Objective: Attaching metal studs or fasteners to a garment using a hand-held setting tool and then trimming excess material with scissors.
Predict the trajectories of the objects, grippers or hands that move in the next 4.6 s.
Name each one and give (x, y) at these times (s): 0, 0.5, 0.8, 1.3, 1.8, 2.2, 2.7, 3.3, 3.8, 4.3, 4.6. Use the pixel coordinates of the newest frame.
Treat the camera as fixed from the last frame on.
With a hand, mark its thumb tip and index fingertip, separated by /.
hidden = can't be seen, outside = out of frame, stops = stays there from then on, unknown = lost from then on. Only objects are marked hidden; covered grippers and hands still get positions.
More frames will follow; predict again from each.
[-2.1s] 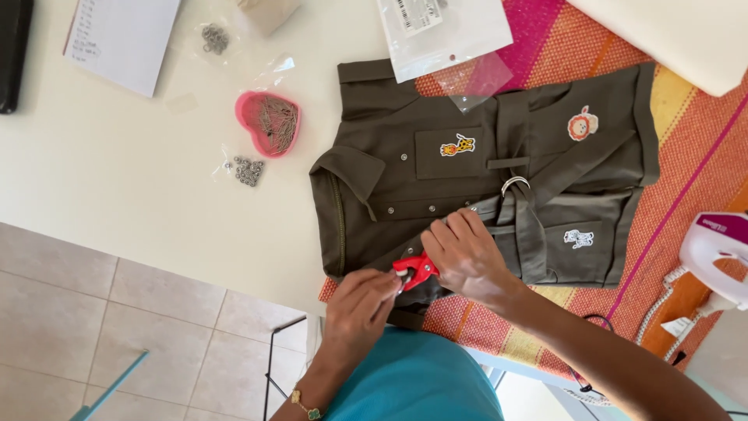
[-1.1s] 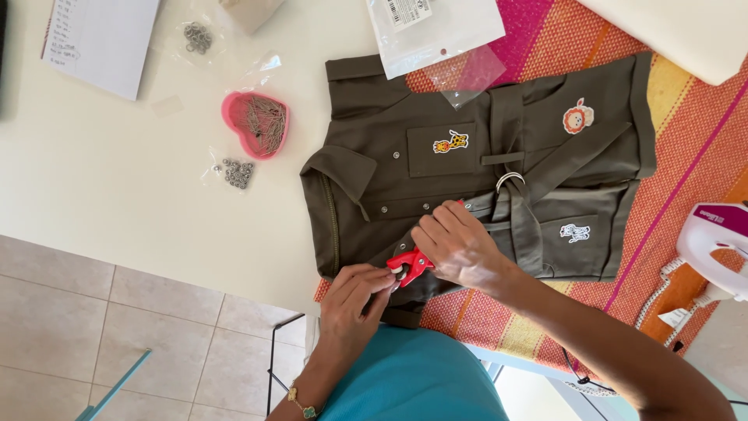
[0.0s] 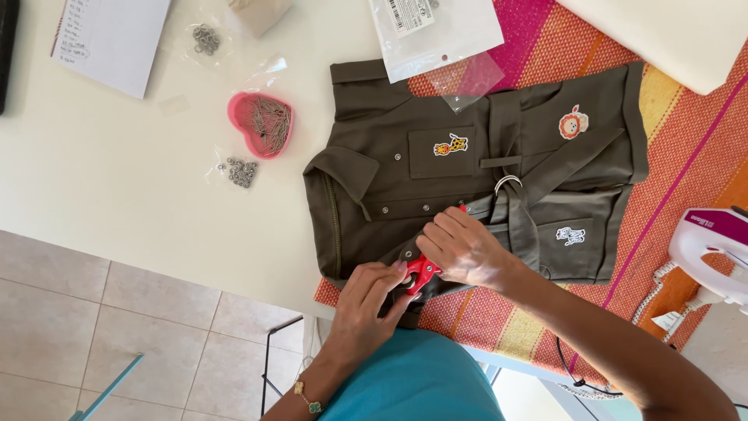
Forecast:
red snap-setting pliers: (425, 269) (423, 263) (442, 269) (448, 257) (469, 252) stops
left hand: (415, 294)/(404, 272) (396, 282)/(392, 283) (398, 283)/(394, 287) (379, 255)/(371, 253) (378, 255)/(372, 254) (387, 277)/(383, 276) (396, 289)/(398, 276) (400, 299)/(399, 297) (394, 290)/(399, 288) (394, 285)/(395, 283) (398, 284)/(396, 265)
right hand: (436, 227)/(439, 251) (443, 233)/(436, 247) (430, 249)/(447, 250) (433, 271)/(449, 242) (384, 246)/(390, 243) (391, 267)/(396, 266) (403, 281)/(405, 283) (404, 284)/(411, 289) (407, 274)/(412, 285) (400, 273)/(399, 276) (399, 271)/(400, 275)

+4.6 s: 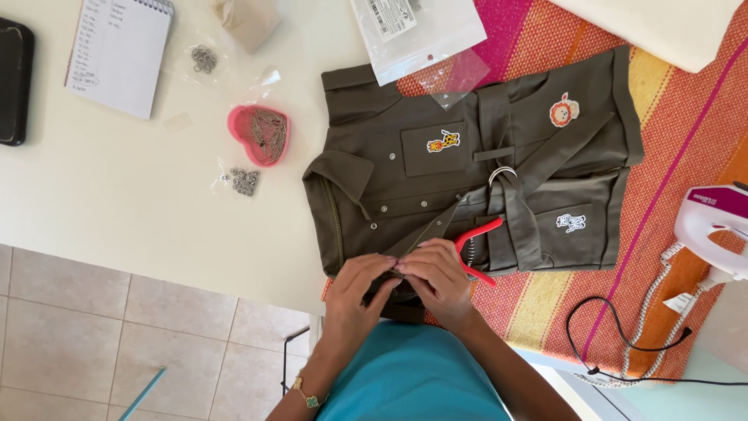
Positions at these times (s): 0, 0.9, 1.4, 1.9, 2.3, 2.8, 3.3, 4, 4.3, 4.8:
olive green romper with animal patches: (469, 175) (480, 190) (478, 190) (479, 195) (477, 190) (476, 192) (474, 194) (473, 195) (474, 203) (472, 204)
left hand: (397, 279)/(394, 260) (375, 253)/(377, 240) (371, 247)/(376, 236) (379, 258)/(384, 247) (376, 257)/(381, 243) (385, 270)/(376, 251) (390, 282)/(381, 266) (391, 283)/(387, 272) (391, 306)/(389, 295) (387, 333)/(384, 327)
right hand: (399, 266)/(400, 270) (459, 283)/(458, 266) (470, 315)/(457, 287) (385, 253)/(383, 247) (382, 246)/(380, 239) (387, 259)/(383, 255) (390, 272)/(387, 268) (397, 279)/(396, 278) (405, 286)/(399, 285) (411, 288)/(416, 292)

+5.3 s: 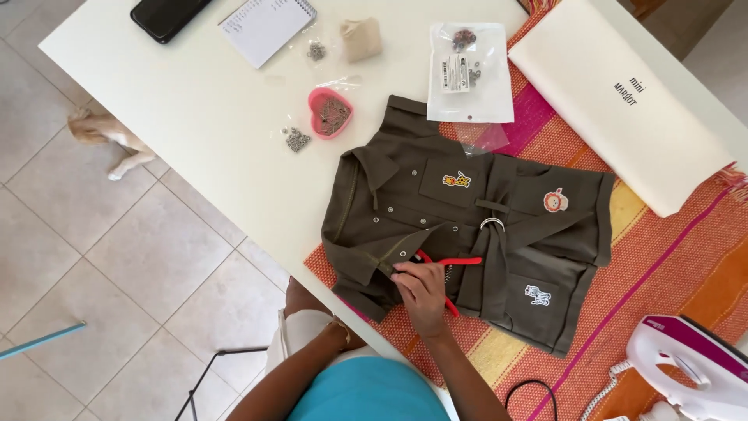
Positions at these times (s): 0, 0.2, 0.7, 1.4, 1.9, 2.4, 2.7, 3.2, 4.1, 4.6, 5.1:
left hand: (361, 319)/(360, 320) (358, 320)/(357, 320) (350, 326)/(351, 327) (359, 347)/(359, 347) (381, 269)/(384, 265) (384, 274)/(384, 268) (385, 273)/(383, 270) (388, 266)/(385, 262) (390, 261)/(384, 259) (383, 253)/(383, 253) (388, 257)/(391, 256)
right hand: (394, 274)/(390, 276) (392, 272)/(389, 277) (394, 269)/(391, 267) (396, 266)/(396, 265) (398, 281)/(397, 272) (390, 289)/(402, 286) (388, 291)/(400, 290) (389, 289)/(405, 282) (387, 287)/(404, 281) (387, 289)/(405, 289) (391, 281)/(402, 279)

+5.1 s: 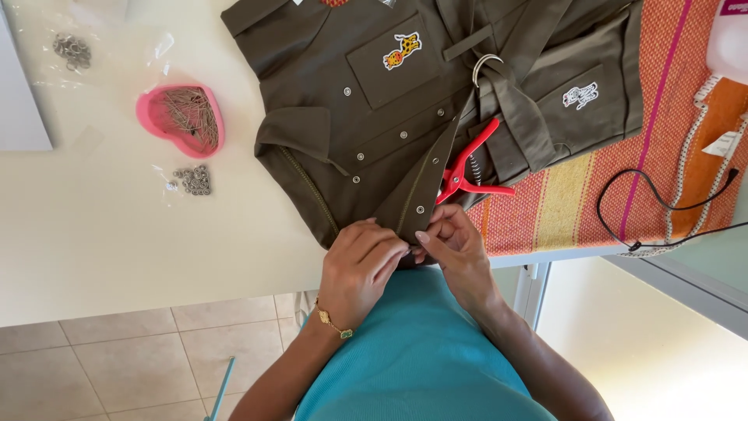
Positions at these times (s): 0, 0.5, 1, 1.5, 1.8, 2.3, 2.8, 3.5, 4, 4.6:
olive green romper with animal patches: (449, 101) (448, 102) (444, 106) (442, 106) (442, 102) (438, 102) (432, 103) (439, 102) (443, 106) (450, 113)
left hand: (404, 240)/(407, 238) (391, 238)/(402, 226) (388, 248)/(399, 237) (383, 241)/(390, 240) (382, 233)/(385, 235) (381, 228)/(386, 229) (382, 235)/(388, 235) (380, 230)/(386, 232) (371, 220)/(356, 213) (357, 202)/(334, 195)
right hand: (422, 235)/(429, 220) (416, 233)/(412, 211) (401, 233)/(392, 230) (392, 228)/(390, 228) (391, 225)/(386, 225) (387, 204)/(383, 199) (338, 182)/(352, 183) (350, 183)/(353, 182) (378, 213)/(378, 213) (363, 179)/(365, 175)

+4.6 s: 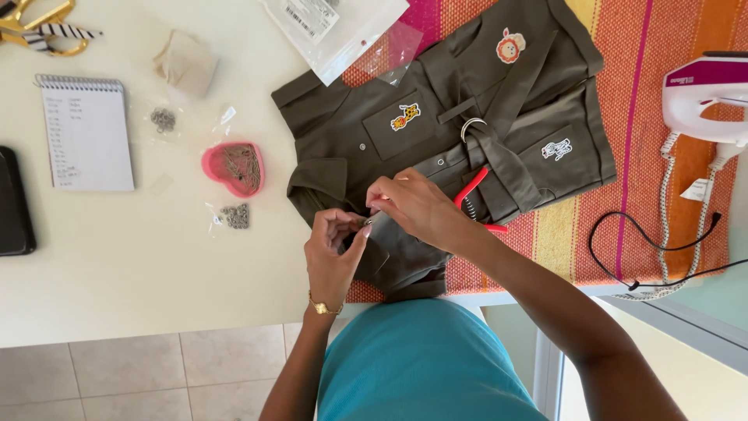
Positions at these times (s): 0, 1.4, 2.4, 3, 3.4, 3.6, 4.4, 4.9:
red snap-setting pliers: (470, 199) (470, 199) (399, 203) (393, 217) (394, 218) (392, 218) (435, 212) (394, 205)
left hand: (370, 227)/(351, 222) (365, 219)/(364, 215) stops
right hand: (374, 207)/(376, 204) (419, 236)/(417, 228) (402, 195)/(399, 194) (382, 222)/(386, 211) (377, 221)/(383, 213) (375, 220)/(383, 211) (416, 208)/(410, 216) (407, 214)/(387, 195)

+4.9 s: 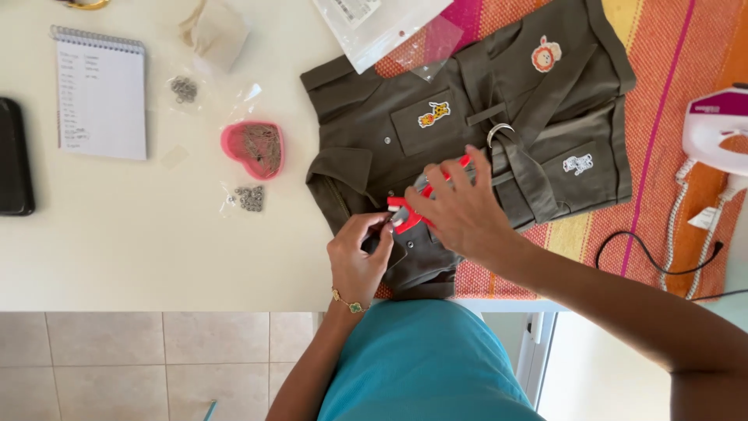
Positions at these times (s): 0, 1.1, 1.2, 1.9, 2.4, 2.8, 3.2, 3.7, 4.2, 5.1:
red snap-setting pliers: (416, 205) (413, 214) (413, 218) (418, 220) (418, 221) (416, 223) (413, 221) stops
left hand: (388, 225)/(386, 215) (395, 236)/(391, 225) (398, 239)/(395, 229) (396, 238)/(397, 231) (395, 239)/(397, 231) (394, 239)/(397, 233) (395, 241)/(396, 232) (402, 239)/(394, 232) (407, 241)/(388, 239) (415, 244)/(391, 216)
right hand: (427, 215)/(412, 193) (423, 191)/(418, 200) (422, 194)/(419, 199) (421, 201)/(422, 199) (418, 202)/(422, 200) (421, 202)/(421, 202) (425, 196)/(419, 195) (414, 195)/(420, 201) (409, 200)/(421, 206) (406, 198)/(422, 206)

